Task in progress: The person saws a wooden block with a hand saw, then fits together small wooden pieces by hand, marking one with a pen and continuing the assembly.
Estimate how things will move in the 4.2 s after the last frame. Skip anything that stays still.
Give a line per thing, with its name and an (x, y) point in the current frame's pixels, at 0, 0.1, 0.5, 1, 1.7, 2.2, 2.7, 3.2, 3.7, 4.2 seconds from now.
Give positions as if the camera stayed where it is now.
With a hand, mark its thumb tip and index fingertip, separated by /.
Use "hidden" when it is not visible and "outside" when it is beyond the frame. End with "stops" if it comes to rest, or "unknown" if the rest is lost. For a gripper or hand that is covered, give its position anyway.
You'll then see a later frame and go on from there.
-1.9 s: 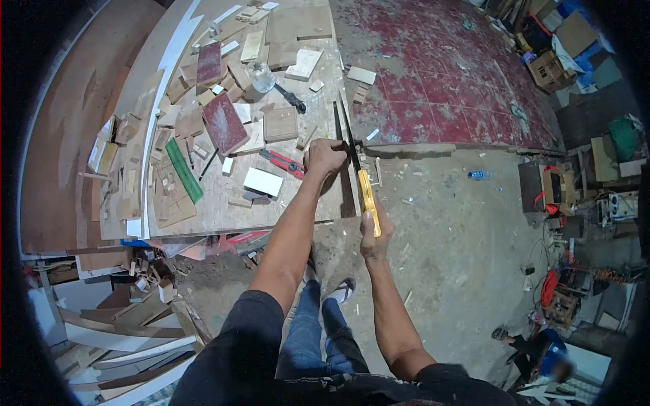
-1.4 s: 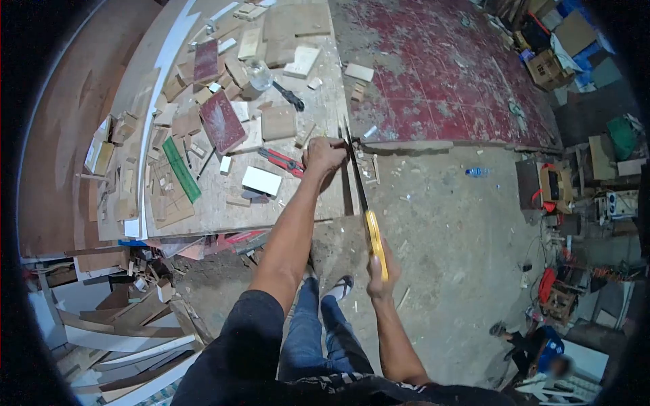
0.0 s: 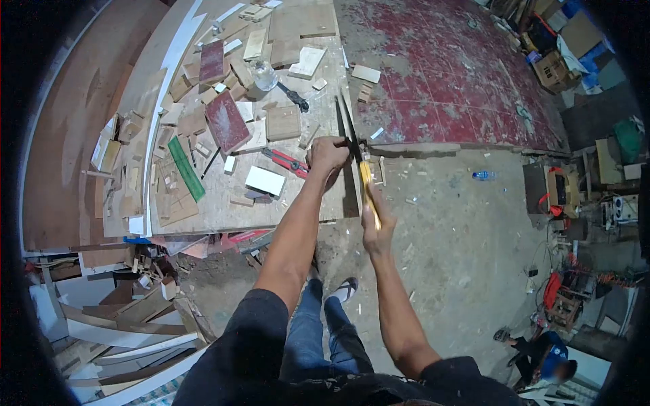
hand saw with yellow handle: (360, 158) (366, 186) (365, 181) (366, 195) (369, 198) (367, 183) (364, 156) (368, 191) (368, 190) (369, 208)
right hand: (370, 216)/(373, 196) (371, 237)/(374, 218) (374, 233)/(377, 212) (373, 241)/(374, 221) (375, 241)/(381, 219) (373, 226)/(376, 206) (372, 215)/(374, 195) (375, 246)/(377, 225) (374, 240)/(380, 218) (373, 250)/(376, 230)

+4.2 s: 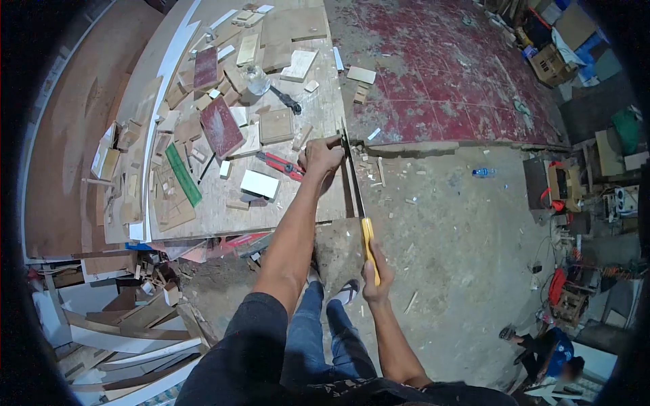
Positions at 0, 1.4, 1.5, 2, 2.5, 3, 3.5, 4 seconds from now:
hand saw with yellow handle: (363, 208) (354, 161) (352, 163) (356, 176) (360, 206) (352, 158) (361, 208) (355, 171)
right hand: (368, 251)/(370, 230) (364, 220)/(367, 199) (361, 220)/(365, 199) (364, 232)/(368, 212) (365, 242)/(367, 222) (363, 218)/(367, 198) (365, 248)/(368, 229) (362, 220)/(366, 200)

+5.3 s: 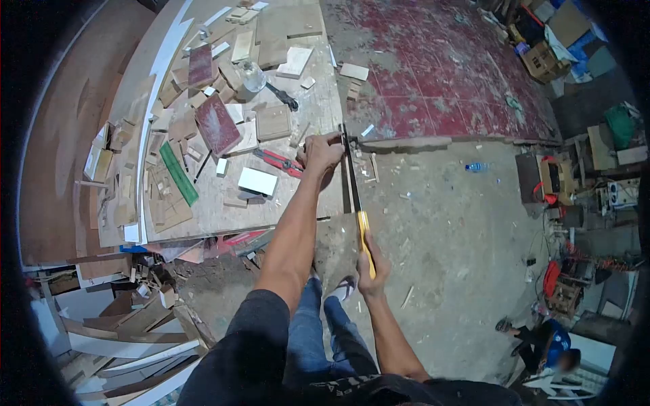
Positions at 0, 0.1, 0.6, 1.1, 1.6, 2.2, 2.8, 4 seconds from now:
hand saw with yellow handle: (359, 203) (356, 174) (351, 156) (360, 189) (354, 174) (352, 181) (356, 181) (358, 190)
left hand: (339, 147)/(337, 133) (339, 147)/(336, 133) (342, 148)/(338, 132) (341, 149)/(336, 135) (339, 150)/(340, 137) (342, 152)/(342, 139) (340, 150)/(340, 138) (346, 158)/(344, 145)
right hand: (361, 237)/(365, 217) (362, 224)/(366, 202) (358, 198)/(361, 176) (366, 231)/(370, 211) (360, 217)/(365, 196) (355, 221)/(363, 200) (359, 221)/(363, 200) (359, 239)/(367, 217)

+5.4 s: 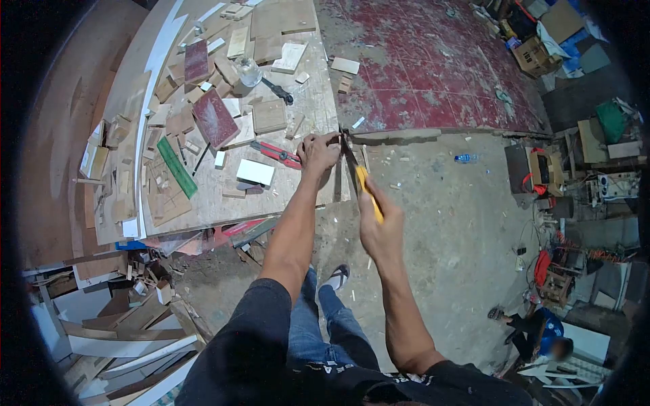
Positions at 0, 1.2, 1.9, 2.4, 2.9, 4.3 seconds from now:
hand saw with yellow handle: (357, 167) (399, 217) (407, 163) (312, 47) (277, 47) (282, 50)
small wooden piece: (336, 142) (337, 149) (273, 137) (206, 182) (223, 202) hidden
left hand: (337, 148)/(337, 136) (345, 160)/(338, 133) (280, 151)/(279, 132) (217, 176)/(204, 170) (191, 207)/(206, 195) (247, 347)/(248, 350)
right hand: (364, 192)/(366, 177) (425, 246)/(419, 233) (429, 190)/(425, 177) (316, 79)/(307, 68) (283, 85)/(275, 68) (124, 145)/(124, 135)

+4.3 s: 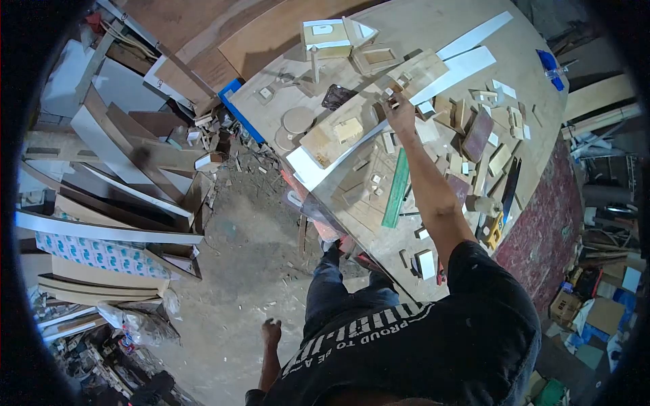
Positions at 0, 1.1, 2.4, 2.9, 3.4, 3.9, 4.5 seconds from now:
small wooden piece: hidden hidden hidden (400, 298) (408, 298) (458, 296) (475, 302)
square wooden block: (463, 243) (463, 243) (463, 243) (463, 243) (463, 243) (488, 292) (501, 294)
left hand: (281, 320)/(272, 317) (349, 155)/(338, 146) (379, 164)/(371, 141) (404, 306)/(396, 285) (412, 304)/(401, 284) (460, 303)/(463, 287) (477, 310)/(483, 294)
right hand: (383, 102)/(391, 92) (428, 309)/(433, 304) (420, 340)/(423, 339) (453, 285)/(456, 275) (466, 269)/(468, 259) (492, 300)/(491, 289) (500, 306)/(507, 289)

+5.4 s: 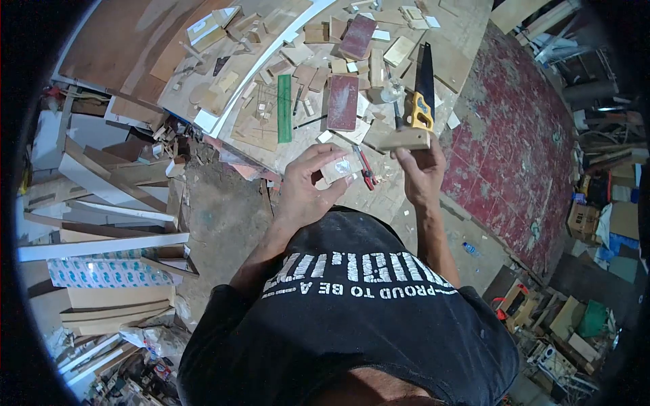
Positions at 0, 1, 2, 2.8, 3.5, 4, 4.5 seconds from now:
small wooden piece: (340, 167) (328, 185) (252, 151) (266, 146) (266, 166) (271, 172) (258, 172)
square wooden block: (403, 139) (358, 175) (285, 135) (284, 132) (279, 135) (278, 145) (272, 149)
left hand: (347, 180)/(347, 153) (342, 197)/(337, 174) (268, 162)/(259, 137) (282, 157)/(274, 136) (264, 163)/(281, 145) (268, 174)/(282, 157) (269, 176)/(269, 160)
right hand: (396, 151)/(404, 131) (355, 190)/(351, 169) (267, 150)/(266, 130) (278, 146)/(280, 126) (275, 150)/(263, 114) (277, 162)/(262, 123) (272, 162)/(260, 127)

